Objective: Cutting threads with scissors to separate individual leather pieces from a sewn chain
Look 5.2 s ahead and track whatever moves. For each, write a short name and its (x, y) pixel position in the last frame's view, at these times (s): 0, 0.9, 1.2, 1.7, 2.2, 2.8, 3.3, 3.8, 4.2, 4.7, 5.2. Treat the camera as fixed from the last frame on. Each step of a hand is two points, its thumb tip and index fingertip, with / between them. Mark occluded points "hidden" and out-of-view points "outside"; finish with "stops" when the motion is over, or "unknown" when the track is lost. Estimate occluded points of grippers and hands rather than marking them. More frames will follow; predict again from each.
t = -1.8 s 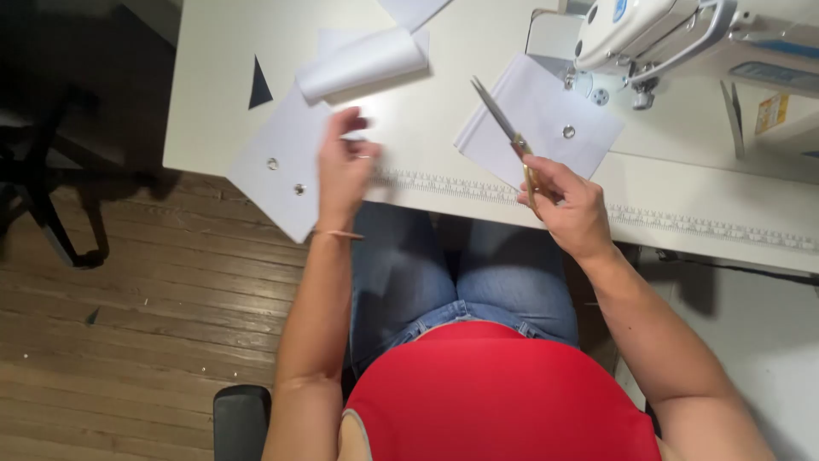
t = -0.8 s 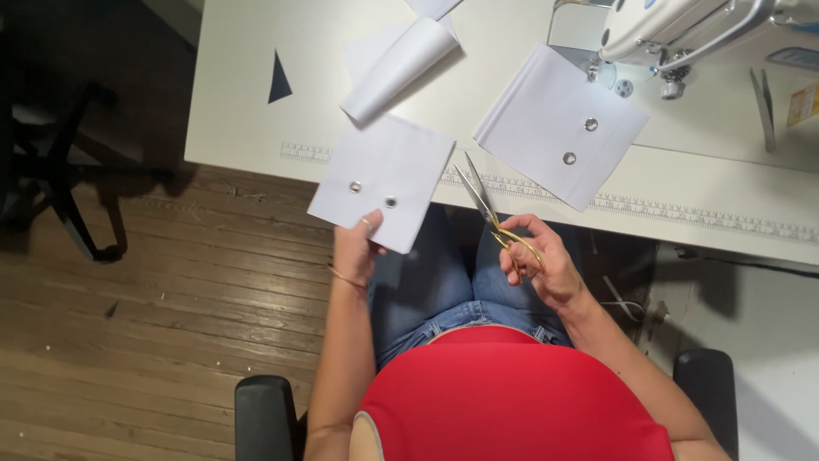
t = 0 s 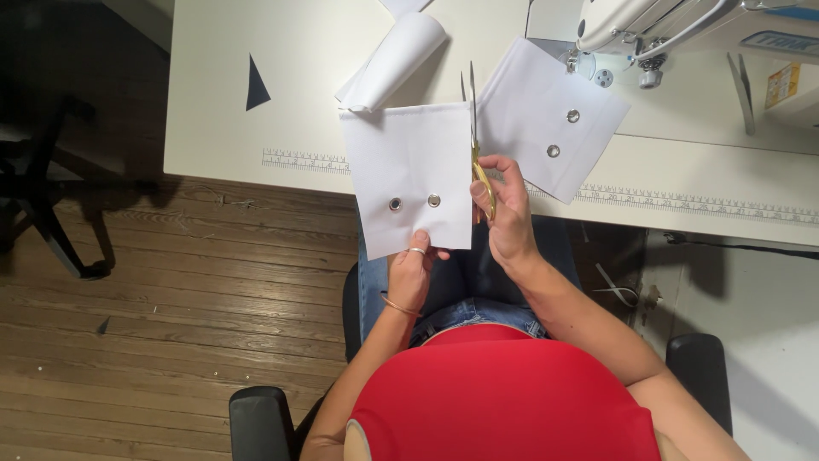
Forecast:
gold-handled scissors: (475, 156) (508, 165) (516, 188) (481, 179) (538, 153) (633, 172) (641, 180) (647, 178) (625, 181) (587, 173) (544, 158)
white leather piece with two eyelets: (409, 177) (391, 220) (389, 235) (397, 238) (416, 171) (536, 173) (498, 150) (558, 124) (553, 107) stops
white leather piece with two eyelets: (392, 61) (392, 61) (392, 61) (392, 61) (392, 61) (392, 61) (392, 61) (392, 61) (392, 61) (477, 66) (375, 94)
left hand: (424, 231)/(438, 234) (362, 229)/(360, 217) (359, 224)/(363, 208) (352, 226)/(356, 226) (385, 215)/(388, 196) (482, 235)/(495, 197) (441, 151)/(435, 139) (528, 181)/(521, 180) (524, 169)/(518, 173) (401, 142)/(402, 125) (374, 176)/(364, 157)
right hand: (475, 182)/(482, 166) (531, 199)/(519, 162) (553, 212)/(530, 189) (525, 203)/(497, 175) (563, 209)/(546, 146) (639, 227)/(642, 171) (645, 236)/(649, 181) (650, 235)/(656, 182) (634, 235)/(635, 183) (597, 225)/(597, 172) (567, 179)/(552, 154)

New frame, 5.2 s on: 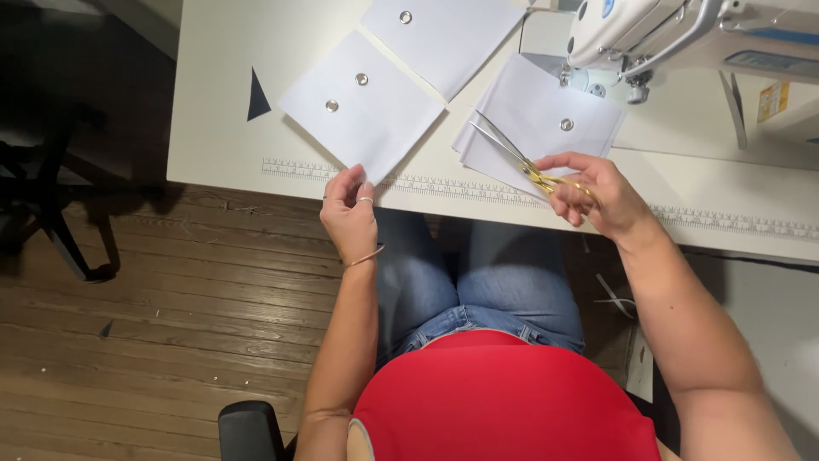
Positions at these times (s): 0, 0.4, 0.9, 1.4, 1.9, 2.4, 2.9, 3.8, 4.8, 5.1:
gold-handled scissors: (532, 170) (472, 132) (468, 125) (484, 120) (453, 184) (426, 224) (398, 216) (498, 177) (664, 193) (664, 198)
white leather piece with two eyelets: (362, 109) (363, 118) (361, 116) (360, 121) (360, 112) (360, 112) (360, 112) (377, 112) (543, 167) (552, 147)
left hand: (368, 185)/(358, 167) (367, 193)/(354, 175) (366, 191)/(354, 173) (369, 196)/(350, 177) (356, 198)/(347, 181) (364, 196)/(351, 174) (365, 199)/(336, 172) (427, 203)/(412, 140) (492, 159)/(494, 148) (501, 124)/(524, 109)
right hand: (554, 191)/(541, 166) (487, 147)/(479, 131) (483, 145)/(475, 125) (493, 150)/(489, 118) (461, 212)/(452, 177) (446, 239)/(437, 220) (412, 239)/(410, 215) (507, 215)/(510, 181) (669, 261)/(675, 202) (668, 263)/(677, 206)

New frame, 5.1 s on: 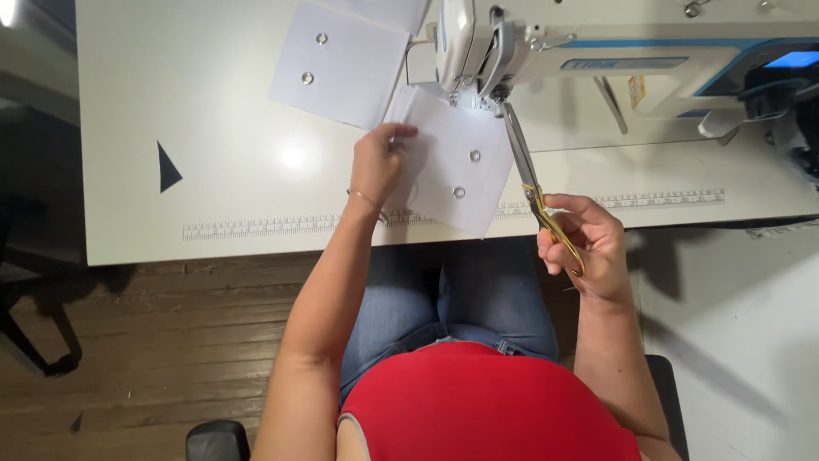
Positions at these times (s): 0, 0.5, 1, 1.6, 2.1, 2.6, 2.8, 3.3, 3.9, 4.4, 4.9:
gold-handled scissors: (535, 196) (511, 196) (436, 194) (367, 209) (358, 206) (365, 209) (373, 208) (349, 324) (302, 309) (324, 327) (429, 222)
white leather piece with two eyelets: (454, 160) (445, 146) stops
white leather piece with two eyelets: (339, 67) (336, 63) (281, 174) (270, 197) (273, 198) (274, 198) (278, 200) (278, 200) (278, 200) (278, 200) (325, 272)
left hand: (397, 149)/(414, 132) (348, 120)/(341, 76) (303, 230)/(284, 202) (282, 271)/(287, 256) (274, 274)/(283, 264) (275, 274)/(284, 262) (263, 298)/(260, 268) (289, 282)/(290, 282) (281, 291)/(287, 290) (250, 296)/(213, 263) (276, 238)/(282, 270)
right hand: (548, 256)/(549, 201) (524, 247)/(520, 204) (453, 224)/(447, 193) (388, 224)/(382, 207) (376, 219)/(371, 201) (379, 232)/(373, 206) (390, 235)/(383, 204) (366, 341)/(358, 317) (320, 340)/(312, 306) (354, 360)/(332, 324) (452, 273)/(443, 220)

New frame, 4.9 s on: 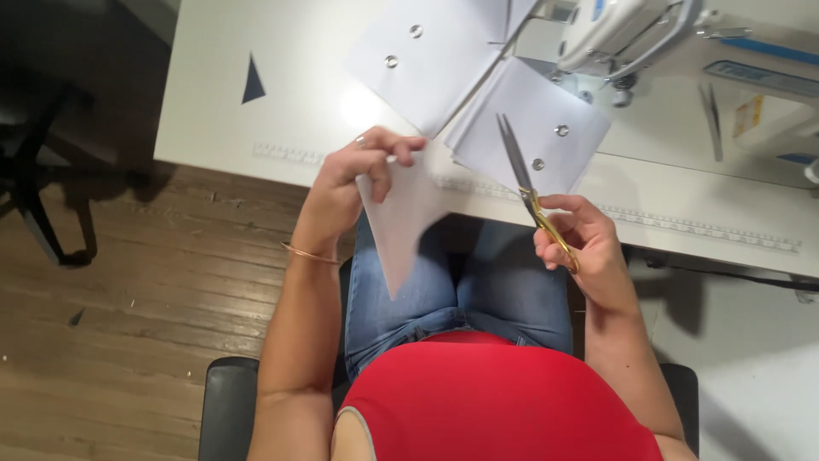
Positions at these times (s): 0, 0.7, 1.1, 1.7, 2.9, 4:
gold-handled scissors: (530, 197) (587, 206) (559, 192) (487, 202) (445, 173) (437, 181)
white leather piece with two eyelets: (399, 224) (542, 138) (537, 128) stops
white leather piece with two eyelets: (429, 64) (429, 64) (429, 73) (346, 146) (323, 164) (322, 167)
left hand: (379, 174)/(384, 205) (520, 56)/(552, 66) (412, 88)/(446, 56) (395, 227)/(375, 177) (339, 233)/(345, 222) (338, 236)/(343, 226)
right hand: (544, 253)/(541, 199) (594, 252)/(592, 218) (558, 236)/(559, 201) (498, 236)/(495, 205) (464, 193)/(455, 170) (455, 209)/(450, 181)

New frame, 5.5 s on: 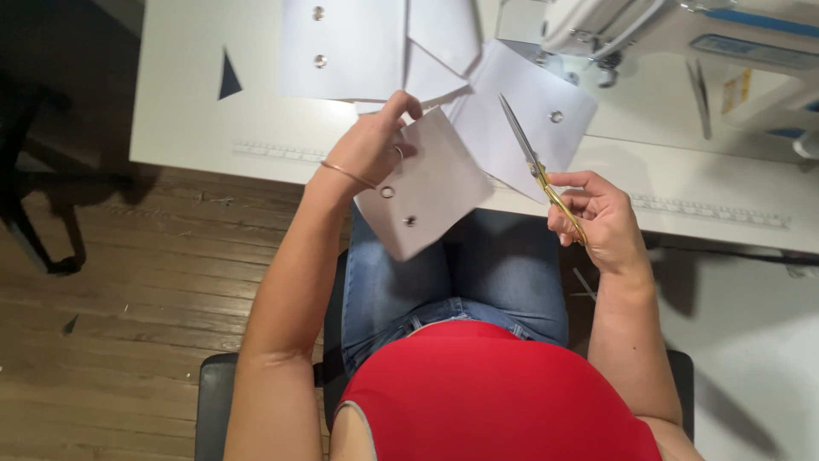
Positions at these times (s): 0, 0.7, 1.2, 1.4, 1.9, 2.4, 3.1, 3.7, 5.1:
gold-handled scissors: (539, 172) (602, 181) (599, 175) (589, 173) (571, 164) (581, 173) (477, 190) (407, 200) (440, 209)
white leather piece with two eyelets: (422, 186) (491, 180) (522, 123) (528, 112) stops
white leather piece with two eyelets: (343, 45) (343, 45) (343, 45) (343, 45) (343, 45) (347, 60) (266, 177) (337, 240) (341, 254)
white leather piece with two eyelets: hidden hidden hidden hidden hidden hidden (331, 71) (314, 89) (351, 111)
left hand: (404, 154)/(417, 115) (464, 141)/(454, 142) (471, 137)/(462, 141) (473, 133)/(468, 136) (407, 88)/(402, 85) outside (274, 119)/(299, 97) (352, 195)/(356, 114) (367, 213)/(393, 130)
right hand: (543, 219)/(551, 180) (600, 236)/(612, 190) (597, 230)/(609, 187) (588, 227)/(599, 186) (572, 217)/(580, 174) (583, 223)/(587, 185) (498, 227)/(489, 198) (446, 237)/(420, 195) (481, 267)/(456, 205)

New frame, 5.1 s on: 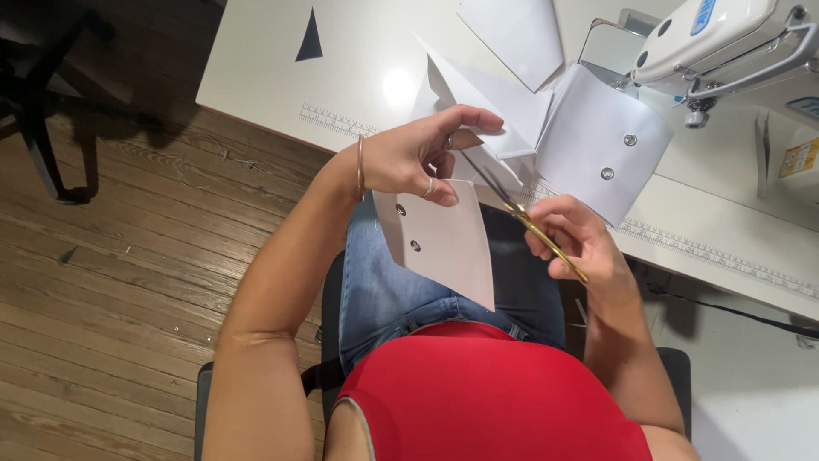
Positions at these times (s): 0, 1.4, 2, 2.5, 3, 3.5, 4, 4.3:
gold-handled scissors: (518, 213) (529, 210) (548, 201) (598, 183) (562, 211) (561, 207) (584, 205) (643, 166)
white leather piece with two eyelets: (438, 237) (418, 233) (416, 233) (422, 235) (433, 239) (434, 234) (438, 231) (441, 230)
white leather piece with two eyelets: (463, 100) (437, 104) (436, 105) (438, 105) (457, 100) (453, 104) stops
left hand: (453, 202)/(498, 127) (435, 198)/(491, 148) (449, 206)/(494, 157) (452, 209)/(496, 159) (465, 212)/(511, 162) (471, 206)/(510, 162) (474, 205)/(509, 162) (473, 199)/(507, 160)
right hand: (552, 277)/(533, 212) (561, 261)/(545, 204) (602, 250)/(568, 209) (637, 240)/(618, 190) (608, 266)/(583, 218) (616, 257)/(580, 214) (641, 245)/(601, 215) (675, 234)/(668, 175)

